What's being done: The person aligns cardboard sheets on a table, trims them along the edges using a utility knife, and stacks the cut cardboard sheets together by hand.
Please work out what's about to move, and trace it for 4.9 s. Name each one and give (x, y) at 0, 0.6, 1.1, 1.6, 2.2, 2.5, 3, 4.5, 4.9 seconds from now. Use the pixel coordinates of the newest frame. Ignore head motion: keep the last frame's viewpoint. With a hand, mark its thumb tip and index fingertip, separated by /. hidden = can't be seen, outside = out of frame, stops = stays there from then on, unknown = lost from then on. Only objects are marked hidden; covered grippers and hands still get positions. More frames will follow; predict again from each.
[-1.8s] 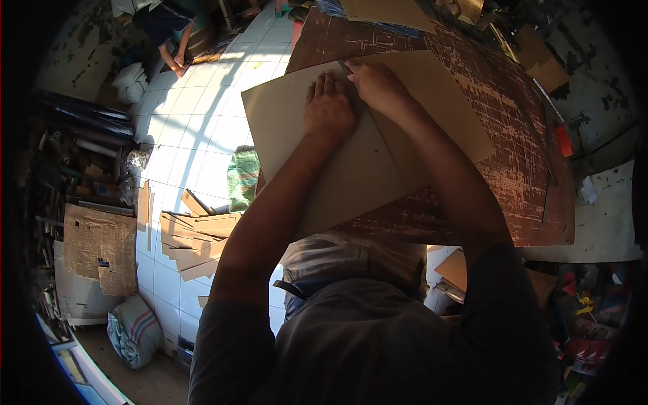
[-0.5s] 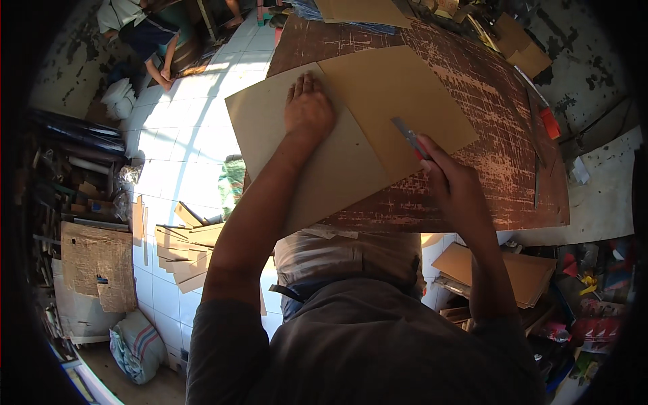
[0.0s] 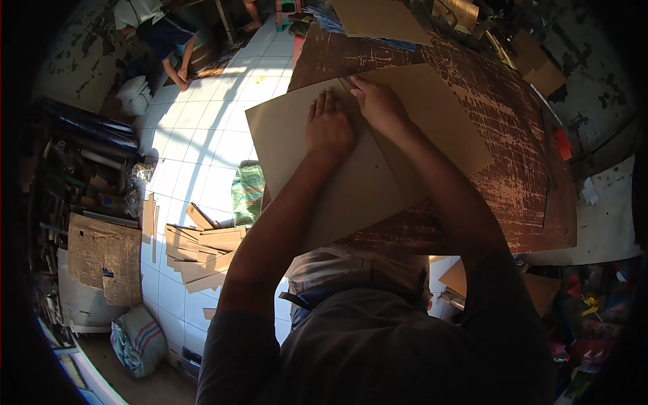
red utility knife: (351, 85) (353, 92) (403, 184) (428, 236) (363, 84) (346, 86) (356, 103) (359, 84) (345, 85)
right hand: (356, 91)/(354, 79) (358, 102)/(355, 90) (411, 216)/(408, 180) (436, 269)/(437, 234) (368, 92)/(365, 78) (351, 95)/(350, 83) (366, 114)/(363, 104) (362, 91)/(360, 79) (349, 93)/(347, 81)

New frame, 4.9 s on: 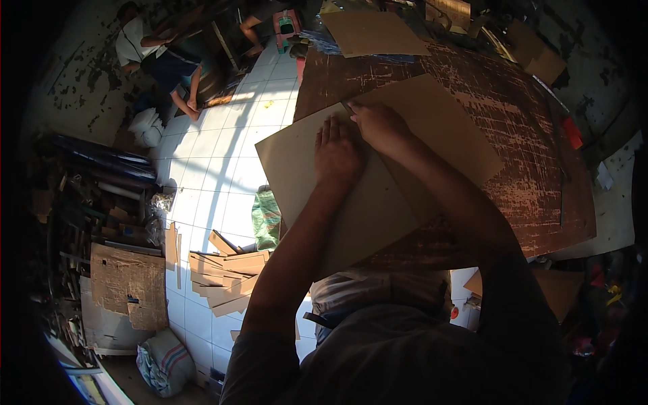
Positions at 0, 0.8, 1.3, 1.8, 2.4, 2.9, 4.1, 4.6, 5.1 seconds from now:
red utility knife: (349, 108) (362, 125) (401, 185) (433, 242) (505, 147) (487, 132) (496, 132) (387, 108) (353, 112)
brown cardboard sheet: (430, 137) (430, 137) (430, 137) (430, 137) (430, 137) (418, 143) (424, 144) (435, 142) (435, 142)
right hand: (353, 116)/(351, 103) (369, 136)/(367, 125) (409, 202)/(409, 198) (441, 270)/(439, 236) (501, 154)/(500, 161) (484, 141)/(495, 140) (491, 141)/(499, 134) (389, 116)/(388, 104) (360, 119)/(355, 106)

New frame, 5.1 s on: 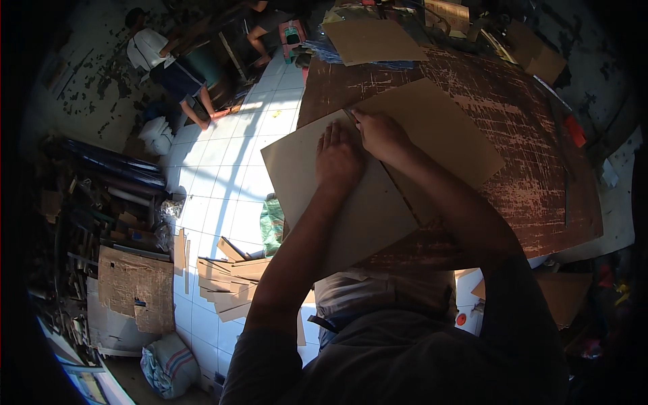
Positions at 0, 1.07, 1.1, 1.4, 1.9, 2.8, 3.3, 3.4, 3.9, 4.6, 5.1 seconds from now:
red utility knife: (354, 117) (358, 120) (357, 120) (366, 117) (353, 114) (358, 120) (408, 131) (431, 120) (461, 120) (476, 123) (468, 124)
grey cardboard sheet: (339, 193) (339, 193) (339, 193) (339, 193) (339, 193) (339, 193) (339, 193) (339, 193) (337, 191) (334, 189) (306, 211)
brown cardboard sheet: (430, 142) (430, 142) (430, 142) (430, 142) (430, 142) (430, 142) (430, 142) (430, 142) (430, 142) (425, 146) (413, 152)
left hand: (353, 144)/(340, 124) (350, 144)/(340, 126) (350, 144)/(340, 126) (349, 144)/(339, 125) (353, 144)/(340, 124) (352, 144)/(342, 125) (349, 146)/(340, 124) (347, 142)/(340, 124) (315, 129)/(312, 120) (282, 180)/(276, 190) (246, 192)/(250, 200)
right hand: (361, 125)/(356, 112) (365, 124)/(361, 124) (365, 125)/(361, 125) (371, 118)/(369, 118) (361, 119)/(359, 122) (365, 125)/(361, 120) (409, 146)/(405, 123) (431, 134)/(430, 115) (455, 131)/(454, 123) (471, 140)/(479, 120) (471, 138)/(477, 124)

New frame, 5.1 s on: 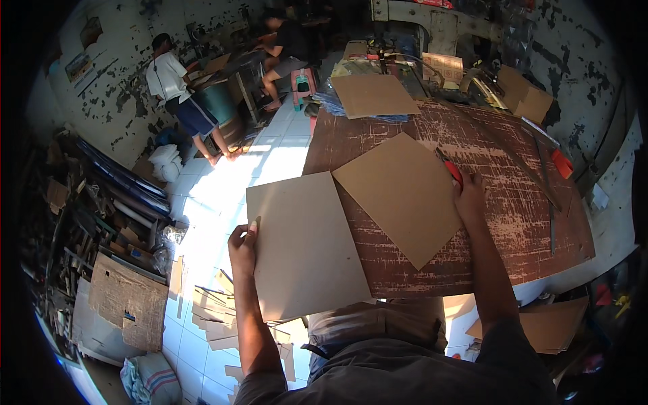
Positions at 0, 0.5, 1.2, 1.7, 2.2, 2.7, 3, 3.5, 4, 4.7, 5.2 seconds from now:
red utility knife: (453, 170) (450, 172) (454, 183) (454, 183) (454, 183) (450, 176) (469, 169) (486, 170) (490, 175) stops
grey cardboard sheet: (306, 245) (284, 233) (284, 225) (263, 242) (273, 259) (260, 270) (271, 266) (305, 262) (387, 221) (398, 210) (404, 208)
brown cardboard sheet: (403, 196) (404, 200) (404, 200) (404, 200) (404, 200) (404, 200) (404, 200) (404, 200) (404, 200) (404, 200) (431, 167)
brown cardboard sheet: hidden (350, 273) (357, 273) (346, 208) (374, 84) (375, 93) stops
left hand: (253, 223)/(256, 231) (232, 233)/(237, 239) (227, 242)/(237, 237) (215, 261)/(226, 252) (221, 272)/(230, 263) (215, 279)/(222, 272) (220, 273)/(230, 264) (245, 265)/(257, 256) (325, 218)/(329, 201) (336, 215)/(344, 204) (338, 210)/(350, 203)
right hand: (457, 183)/(462, 170) (458, 184)/(465, 170) (389, 232)/(365, 228) (419, 221)/(406, 204) (436, 93)/(434, 95) (448, 190)/(456, 182) (466, 182)/(474, 179) (483, 175)/(491, 166) (438, 204)/(434, 199) (459, 254)/(462, 244) (467, 253)/(463, 237)

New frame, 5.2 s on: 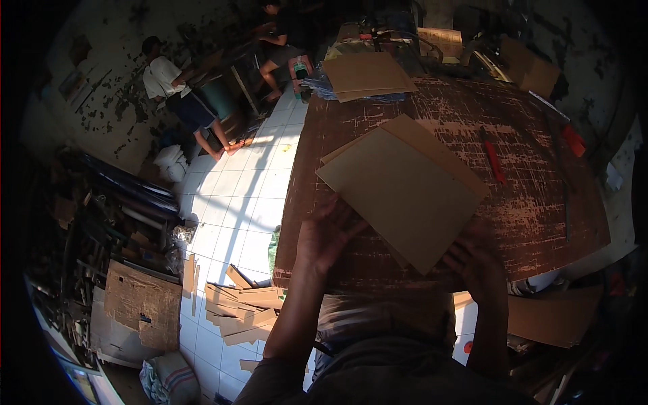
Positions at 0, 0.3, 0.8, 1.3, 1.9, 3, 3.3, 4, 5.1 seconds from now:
grey cardboard sheet: (402, 195) (405, 194) (410, 191) (419, 186) (417, 190) (398, 218) (395, 219) (400, 220) (392, 205)
brown cardboard sheet: (433, 148) (434, 146) (431, 144) (440, 138) (442, 122) (390, 166) (392, 167) (393, 169) (392, 141)
left hand: (329, 202)/(344, 192) (337, 200)/(350, 189) (336, 201)/(350, 192) (335, 194)/(345, 190) (323, 205)/(338, 196) (317, 235)/(308, 225) (324, 234)/(312, 218) (308, 225)/(300, 210) (307, 223)/(303, 221)
right hand: (474, 244)/(470, 225) (472, 242)/(470, 223) (473, 240)/(473, 221) (478, 222)/(470, 211) (470, 225)/(473, 207) (473, 230)/(480, 205) (465, 231)/(474, 207) (487, 216)/(475, 203) (471, 227)/(468, 219)

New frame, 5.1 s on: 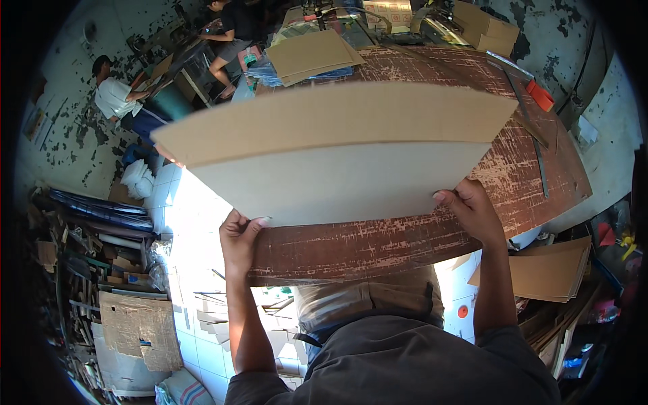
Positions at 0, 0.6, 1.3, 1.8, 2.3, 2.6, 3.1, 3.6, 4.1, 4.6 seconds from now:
grey cardboard sheet: (346, 183) (306, 215) (293, 202) (287, 202) stops
brown cardboard sheet: (339, 116) (349, 162) (342, 159) stops
left hand: (265, 216)/(261, 214) (231, 181)/(232, 185) (240, 169)/(238, 172) (230, 193)/(221, 190) (240, 208)/(231, 192) (241, 219)/(225, 205) (275, 281)/(270, 277) (295, 292)/(286, 281) (289, 295)/(281, 285) (250, 259)/(242, 252)
right hand: (437, 195)/(432, 186) (363, 275)/(351, 275) (347, 251)/(340, 234) stops

